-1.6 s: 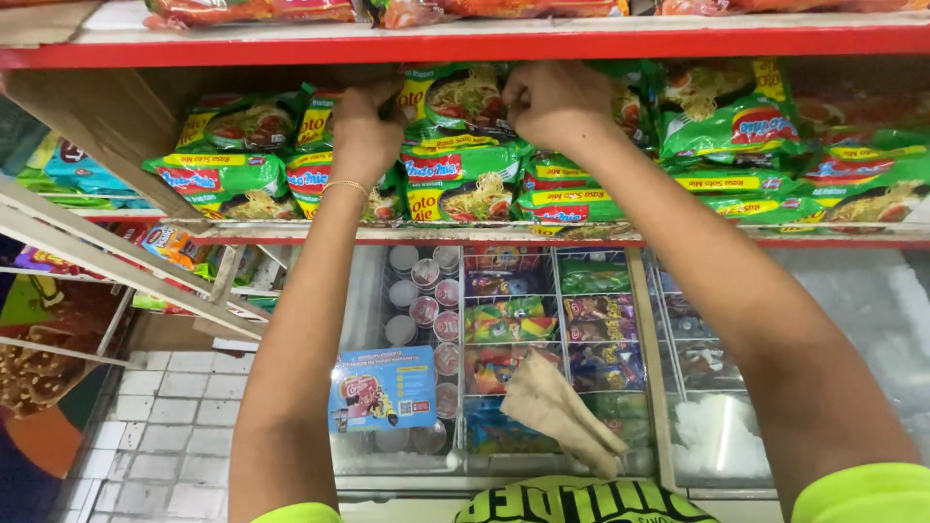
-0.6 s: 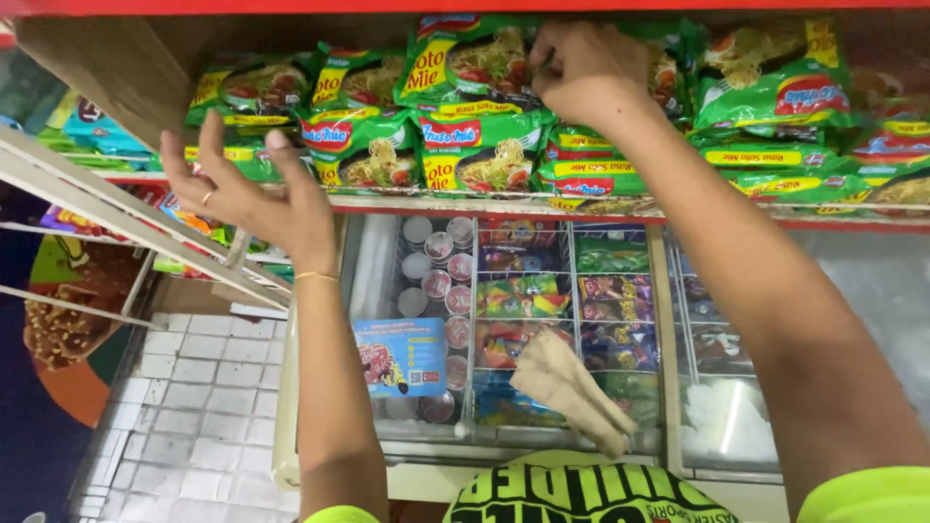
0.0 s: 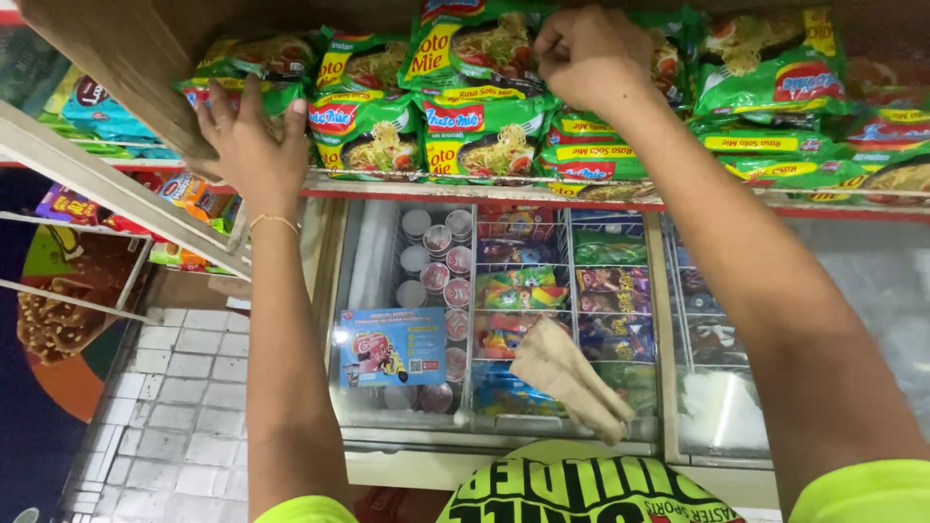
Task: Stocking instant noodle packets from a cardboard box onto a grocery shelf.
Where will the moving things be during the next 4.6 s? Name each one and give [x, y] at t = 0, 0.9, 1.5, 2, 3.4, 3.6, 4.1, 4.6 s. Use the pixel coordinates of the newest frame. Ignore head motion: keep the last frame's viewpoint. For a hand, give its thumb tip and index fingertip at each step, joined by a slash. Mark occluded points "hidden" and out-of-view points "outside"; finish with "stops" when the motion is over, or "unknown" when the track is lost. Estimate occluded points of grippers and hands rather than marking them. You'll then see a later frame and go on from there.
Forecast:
green Soto Mie noodle packet: [477, 49] [483, 44] [493, 41] [504, 50] hidden hidden hidden hidden
beige cleaning cloth: [565, 378] [565, 378] [565, 378] [565, 378] [547, 360] [529, 403] [468, 462] [425, 455]
left hand: [303, 103]/[254, 79] [487, 123]/[481, 105] [504, 132]/[479, 129] [502, 29]/[487, 5] [555, 435]/[551, 420] [535, 452]/[521, 430] [482, 512]/[458, 483] outside
right hand: [556, 65]/[548, 59] [549, 99]/[554, 79] [560, 86]/[559, 81] [509, 46]/[511, 16] [564, 407]/[558, 358] [552, 443]/[535, 394] [499, 503]/[472, 427] [421, 501]/[419, 450]

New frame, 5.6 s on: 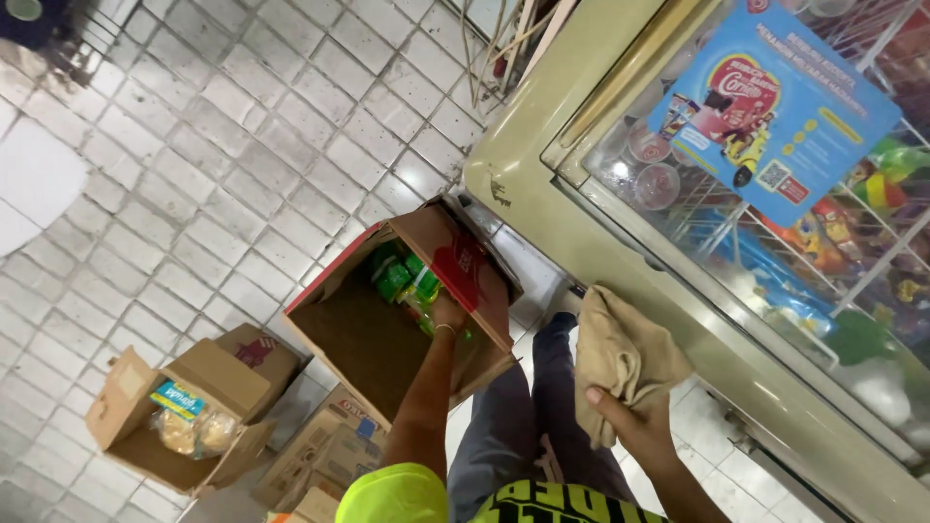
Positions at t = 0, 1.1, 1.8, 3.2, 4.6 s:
beige cleaning cloth: [625, 360] outside outside outside [916, 340]
green Soto Mie noodle packet: [426, 295] [904, 350] [838, 340] outside [903, 347]
left hand: [473, 298]/[460, 296] [860, 399]/[873, 304] [835, 345]/[818, 306] [926, 344]/[916, 358] [816, 310]/[830, 305]
right hand: [596, 397]/[599, 372] [889, 399]/outside [897, 346]/outside outside [846, 371]/[911, 336]

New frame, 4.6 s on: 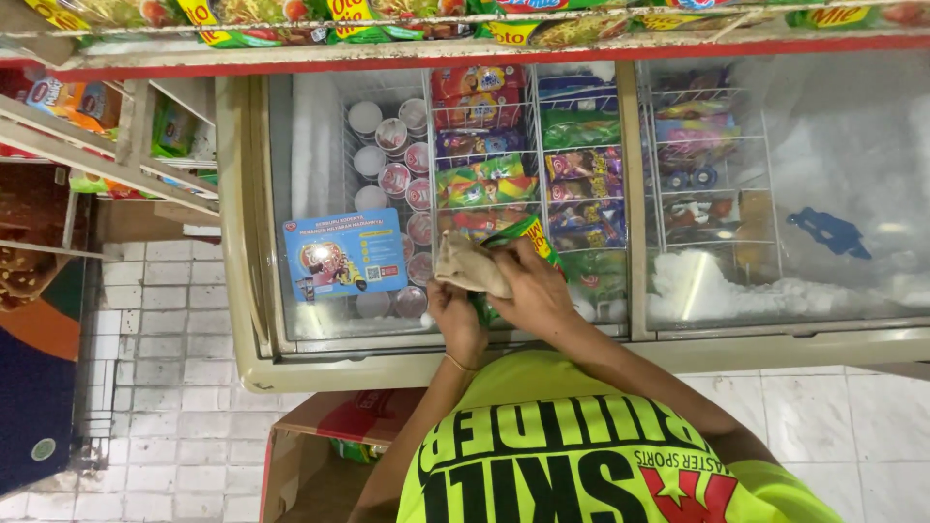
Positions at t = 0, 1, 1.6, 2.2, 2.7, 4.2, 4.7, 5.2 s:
beige cleaning cloth: [471, 264] [581, 224] [601, 243] [556, 239] [506, 254] [560, 228] [550, 231] [563, 222]
green Soto Mie noodle packet: [520, 254] [507, 259] [500, 257] [506, 274] [501, 287] [509, 277] stops
left hand: [456, 276]/[454, 270] [509, 271]/[489, 257] [480, 290]/[444, 257] [491, 294]/[476, 288] [499, 299]/[488, 309] [488, 298]/[477, 308] [488, 299]/[480, 309] [488, 291]/[480, 303]
right hand: [492, 296]/[493, 255] [564, 244]/[580, 226] [580, 261]/[596, 241] [559, 272]/[577, 239] [514, 286]/[528, 247] [556, 254]/[575, 232] [557, 265]/[578, 227] [560, 255]/[579, 235]

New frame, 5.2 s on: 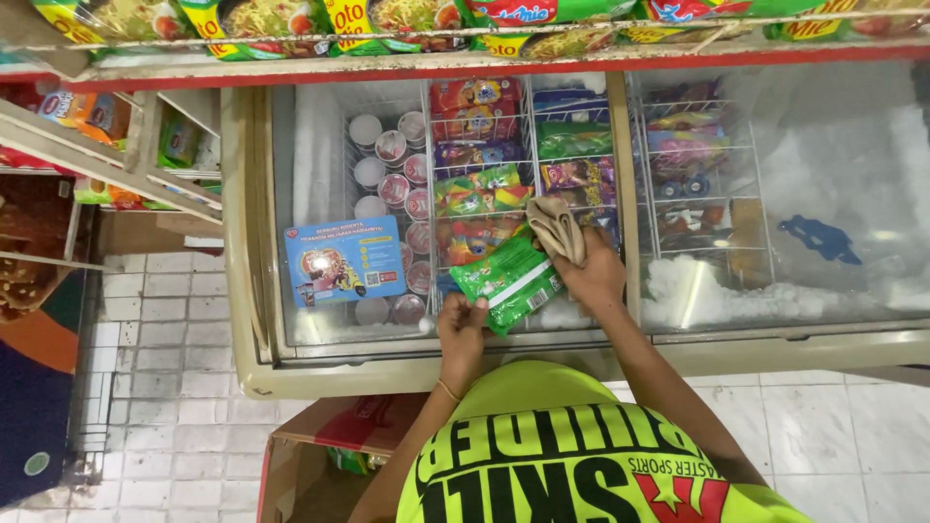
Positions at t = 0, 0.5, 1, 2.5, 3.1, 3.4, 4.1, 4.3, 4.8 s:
beige cleaning cloth: [557, 230] [594, 243] [607, 247] [518, 241] [550, 242] [557, 240] [560, 247] stops
green Soto Mie noodle packet: [507, 282] [525, 271] [502, 296] [498, 295] [498, 301] [429, 264] [384, 201] [347, 160] outside
left hand: [483, 297]/[475, 309] [500, 308]/[502, 315] [460, 322]/[447, 319] [495, 310]/[458, 276] [500, 324]/[468, 304] [450, 277]/[420, 273] [344, 233]/[320, 227] [302, 209]/[288, 209] [139, 29]/[141, 26]
right hand: [554, 261]/[573, 242] [568, 260]/[582, 241] [581, 269]/[597, 248] [517, 274]/[536, 245] [545, 251]/[562, 230] [561, 222]/[574, 194] [461, 241]/[485, 140] [433, 197]/[445, 130] outside

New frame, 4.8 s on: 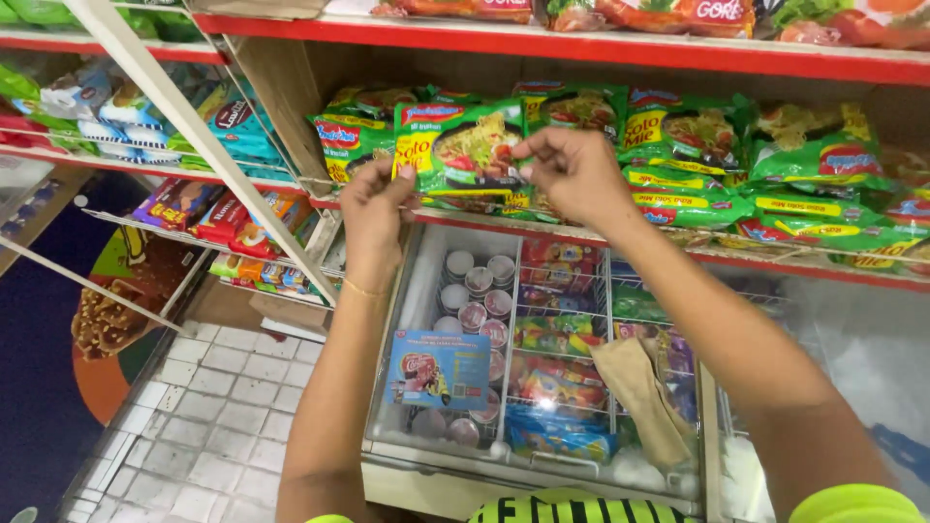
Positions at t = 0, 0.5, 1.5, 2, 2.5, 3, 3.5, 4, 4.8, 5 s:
beige cleaning cloth: [644, 400] [644, 400] [644, 400] [644, 400] [644, 400] [644, 400] [644, 400] [619, 378] [443, 476] [406, 516]
green Soto Mie noodle packet: [461, 148] [445, 90] [474, 93] [486, 81] [470, 93] [468, 83] [479, 96] hidden hidden hidden
left hand: [406, 167]/[404, 165] [401, 95]/[390, 85] [427, 94]/[424, 88] [507, 101]/[501, 80] [502, 110]/[498, 90] [502, 120]/[506, 106] [509, 127]/[490, 102] [380, 489]/[382, 488] outside outside
right hand: [527, 174]/[519, 156] [498, 105]/[498, 97] [520, 113]/[515, 103] [528, 118]/[529, 101] [576, 138]/[561, 111] [576, 137]/[566, 104] [625, 190]/[634, 167] [621, 431]/[628, 383] [448, 503]/[442, 467] outside/[394, 511]

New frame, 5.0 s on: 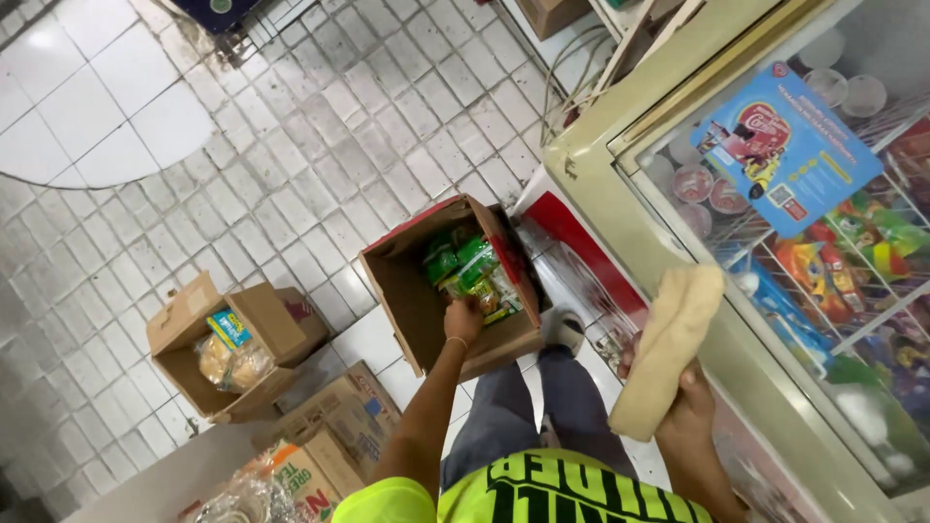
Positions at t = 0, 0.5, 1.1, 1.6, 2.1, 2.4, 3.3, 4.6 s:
beige cleaning cloth: [668, 349] [582, 353] [662, 398] [760, 435] outside outside outside outside
green Soto Mie noodle packet: hidden [439, 270] [443, 303] [680, 320] outside [909, 338] [884, 338] outside
left hand: [476, 306]/[478, 306] [481, 276]/[467, 261] [418, 289]/[403, 283] [635, 282]/[630, 289] outside/[898, 330] [870, 345]/[847, 346] [854, 353]/[833, 353] outside
right hand: [685, 377]/[656, 334] [586, 384]/[599, 322] [693, 458]/[653, 358] [735, 449]/[790, 422] outside outside outside outside

